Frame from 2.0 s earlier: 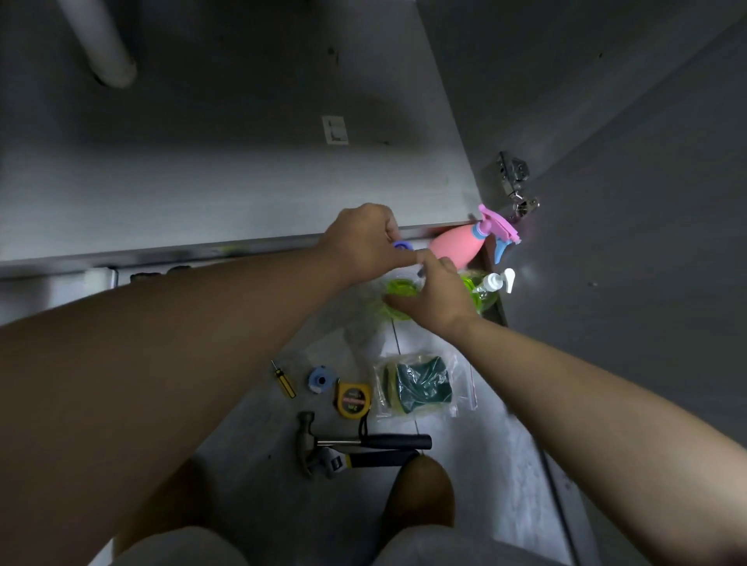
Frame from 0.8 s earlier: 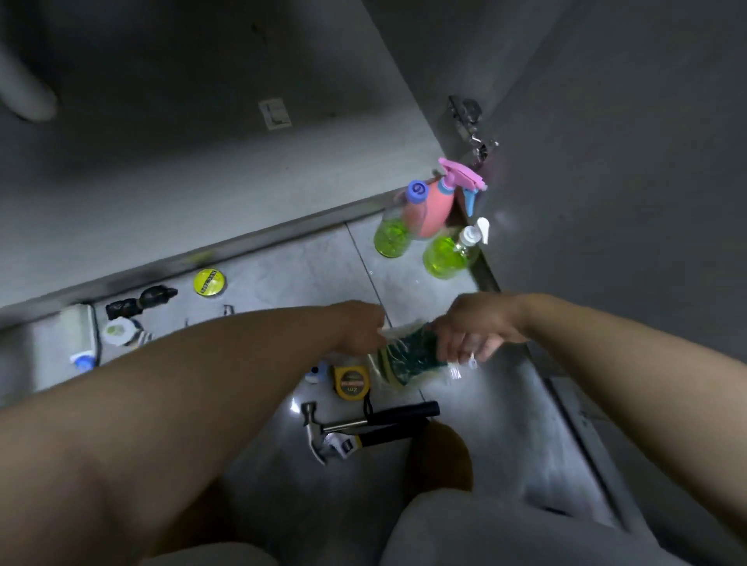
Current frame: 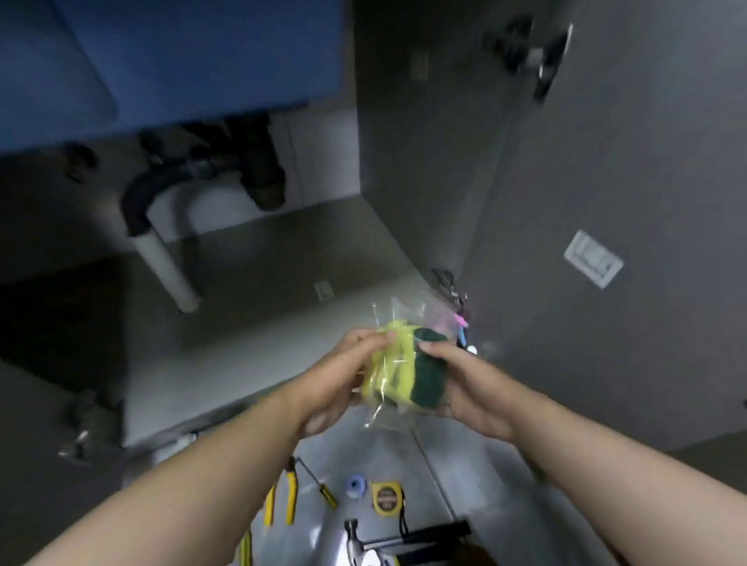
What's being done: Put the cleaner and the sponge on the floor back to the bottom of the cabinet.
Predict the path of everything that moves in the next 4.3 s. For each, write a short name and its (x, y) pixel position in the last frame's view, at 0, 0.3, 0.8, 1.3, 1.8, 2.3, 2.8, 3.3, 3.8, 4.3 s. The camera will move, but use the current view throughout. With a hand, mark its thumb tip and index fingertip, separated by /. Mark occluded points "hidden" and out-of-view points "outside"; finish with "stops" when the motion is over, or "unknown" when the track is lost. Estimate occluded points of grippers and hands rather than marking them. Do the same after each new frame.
bagged yellow-green sponges: (404, 366) (342, 317) (342, 305) (337, 308) (337, 317) (331, 322) (338, 315) (357, 342) (371, 381) (384, 370)
left hand: (400, 334)/(391, 339) (343, 310)/(313, 291) (342, 278)/(308, 257) (304, 249)/(295, 251) (334, 276)/(302, 257) (331, 274)/(303, 253) (364, 280)/(336, 248) (350, 318)/(369, 316) (378, 377)/(373, 389) (387, 366)/(377, 366)
right hand: (417, 344)/(400, 342) (395, 279)/(404, 265) (359, 275)/(366, 241) (346, 301)/(365, 253) (338, 305)/(362, 251) (342, 282)/(354, 243) (370, 284)/(383, 225) (384, 340)/(382, 335) (394, 403)/(404, 395) (419, 431)/(421, 429)

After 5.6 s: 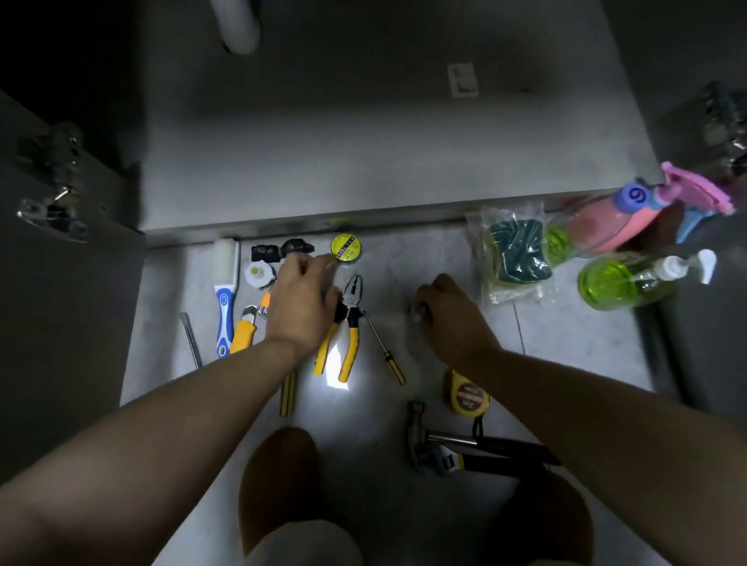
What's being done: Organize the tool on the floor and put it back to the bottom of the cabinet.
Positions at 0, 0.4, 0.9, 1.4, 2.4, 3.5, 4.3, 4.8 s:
blue faucet adapter: (418, 312) (422, 262) (427, 257) stops
white faucet adapter: (259, 274) (263, 275) (269, 275) (408, 317) (441, 297) stops
yellow-labelled tape roll: (345, 247) (345, 247) (345, 247) (345, 247) (345, 247) (362, 259) (596, 345) (559, 290)
small black bundle: (281, 250) (281, 250) (281, 250) (281, 250) (286, 254) (320, 255) (526, 288) (543, 314)
left hand: (334, 291)/(332, 258) (266, 282)/(269, 248) (264, 277)/(268, 260) (413, 323)/(400, 308) (265, 265)/(274, 244) (322, 265)/(321, 258) (519, 293)/(514, 293) (534, 332)/(533, 332)
right hand: (426, 316)/(421, 315) (433, 269)/(421, 252) (431, 315)/(425, 277) (396, 333)/(401, 306) (359, 289)/(346, 248) (379, 282)/(353, 239) (585, 352)/(595, 325) (560, 331)/(565, 293)

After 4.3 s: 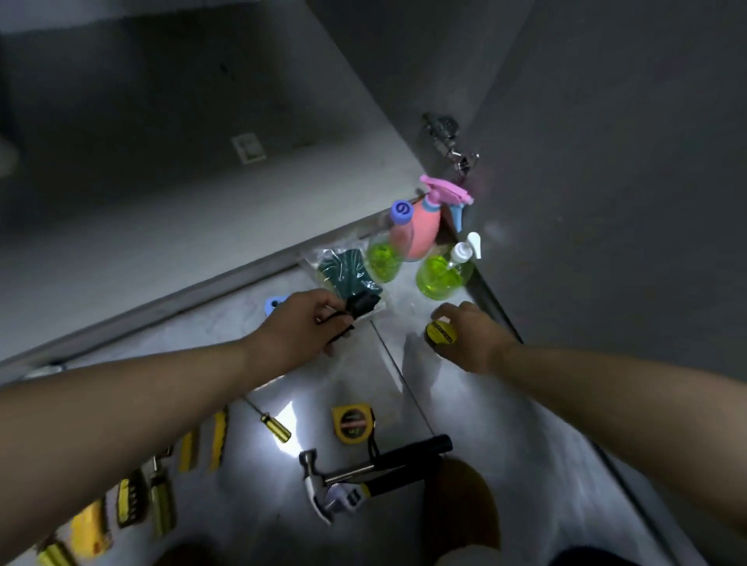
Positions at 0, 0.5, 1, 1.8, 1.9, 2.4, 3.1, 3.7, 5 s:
yellow-labelled tape roll: (440, 333) (403, 295) stops
small black bundle: (353, 309) (384, 325) (403, 340) (425, 324) stops
blue and white brush: (53, 419) (53, 419) (53, 419) (53, 419) (53, 419) (53, 419) (54, 421) (263, 354) (460, 350)
left hand: (346, 317)/(344, 318) (381, 343)/(383, 342) (398, 361)/(397, 352) (367, 398)/(373, 388) (365, 399)/(371, 387) (213, 393)/(224, 378) (66, 440)/(71, 443) (260, 393)/(258, 379) (321, 424)/(326, 418)
right hand: (429, 343)/(432, 316) (412, 331)/(406, 297) (403, 350)/(410, 353) (426, 323)/(427, 334) (431, 323)/(429, 334) (286, 364)/(303, 379) (184, 440)/(187, 455) (249, 373)/(253, 370) (412, 413)/(418, 405)

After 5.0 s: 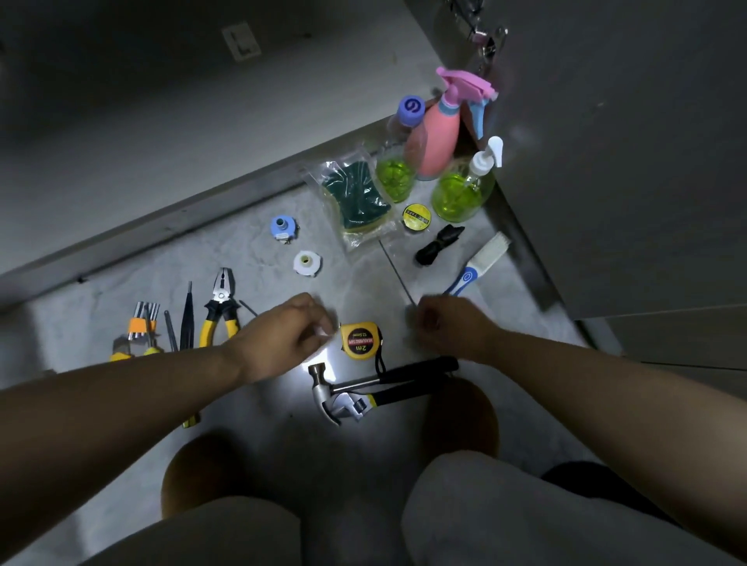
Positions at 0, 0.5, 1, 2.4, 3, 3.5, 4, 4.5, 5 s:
claw hammer: (381, 378) (381, 379) (357, 359) (187, 331) (78, 364) (61, 358) stops
adjustable wrench: (381, 398) (381, 398) (381, 398) (381, 398) (381, 398) (381, 398) (365, 371) (335, 381) (164, 329)
yellow striped flathead screwdriver: (23, 414) (23, 414) (23, 414) (184, 366) (200, 359) stops
left hand: (326, 340)/(331, 334) (298, 335)/(296, 332) (234, 318)/(238, 311) (162, 345)/(164, 365) (86, 374)/(92, 362) (80, 399)/(54, 364) (75, 391)/(58, 366) (134, 381)/(118, 354) (186, 370)/(195, 345)
right hand: (418, 334)/(424, 326) (418, 384)/(389, 352) (379, 347)/(371, 336) (177, 361)/(198, 352) (189, 380)/(180, 372) (294, 352)/(284, 359) (377, 367)/(353, 349) (350, 393)/(335, 370) (166, 343)/(186, 351)

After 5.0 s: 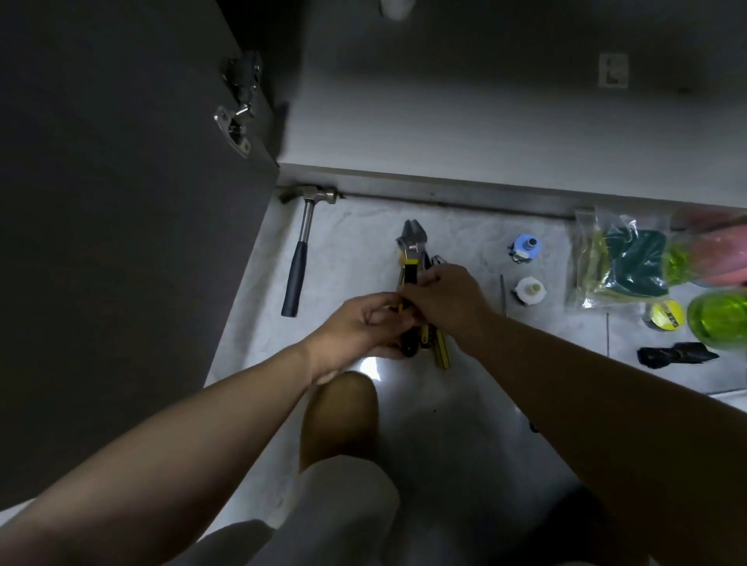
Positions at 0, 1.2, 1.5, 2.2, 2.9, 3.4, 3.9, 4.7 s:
adjustable wrench: (411, 278) (336, 247) (336, 245) (337, 247) (337, 247) (337, 247) (337, 243) (319, 243)
yellow-handled pliers: (455, 290) (455, 290) (455, 290) (482, 296) (390, 276) (377, 265) stops
yellow utility knife: (402, 303) (402, 303) (402, 303) (439, 304) (449, 306) (454, 307) (420, 279) (403, 271)
yellow striped flathead screwdriver: (390, 312) (390, 312) (390, 312) (409, 307) (443, 297) (421, 280) stops
black and yellow grip screwdriver: (420, 298) (420, 298) (420, 298) (457, 303) (483, 281) (468, 284) stops
black tweezers: (430, 279) (430, 279) (430, 279) (462, 282) (495, 278) stops
left hand: (409, 322)/(418, 304) (314, 293)/(324, 245) (317, 301)/(325, 250) (441, 335)/(432, 275) (389, 289)/(399, 290) (373, 278)/(371, 267) (331, 279)/(339, 243) (314, 279)/(321, 247)
right hand: (403, 289)/(411, 305) (459, 329)/(454, 326) (479, 346)/(490, 321) (468, 326)/(485, 330) (421, 327)/(439, 301) (444, 326)/(461, 335) (414, 306)/(432, 311) (401, 296)/(421, 290)

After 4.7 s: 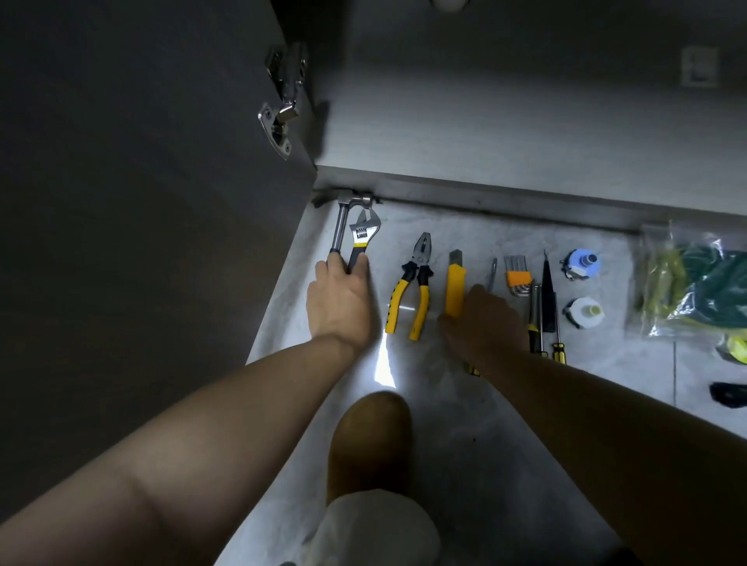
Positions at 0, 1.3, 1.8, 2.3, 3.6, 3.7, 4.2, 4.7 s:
yellow-handled pliers: (414, 279) (388, 264) (387, 270) stops
yellow utility knife: (454, 289) (439, 294) (478, 286) stops
yellow striped flathead screwdriver: (490, 280) (485, 323) (488, 322) (494, 305) (485, 277) stops
black and yellow grip screwdriver: (535, 327) (535, 327) (542, 344) (491, 311) (457, 270) (456, 269) (454, 270) (449, 273)
hex key set in orange holder: (518, 277) (518, 277) (518, 277) (518, 277) (518, 277) (518, 277) (526, 277) (546, 299)
left hand: (351, 290)/(359, 256) (413, 317)/(421, 288) (477, 367)/(497, 323) (486, 330)/(479, 333) (451, 315)/(458, 266) (451, 313)/(456, 263) (457, 318)/(462, 271) (470, 330)/(480, 304)
right hand: (443, 313)/(466, 308) (486, 331)/(490, 326) (513, 368)/(533, 365) (472, 356)/(484, 340) (479, 313)/(491, 310) (478, 314)/(490, 310) (517, 294)/(531, 265) (533, 308)/(548, 290)

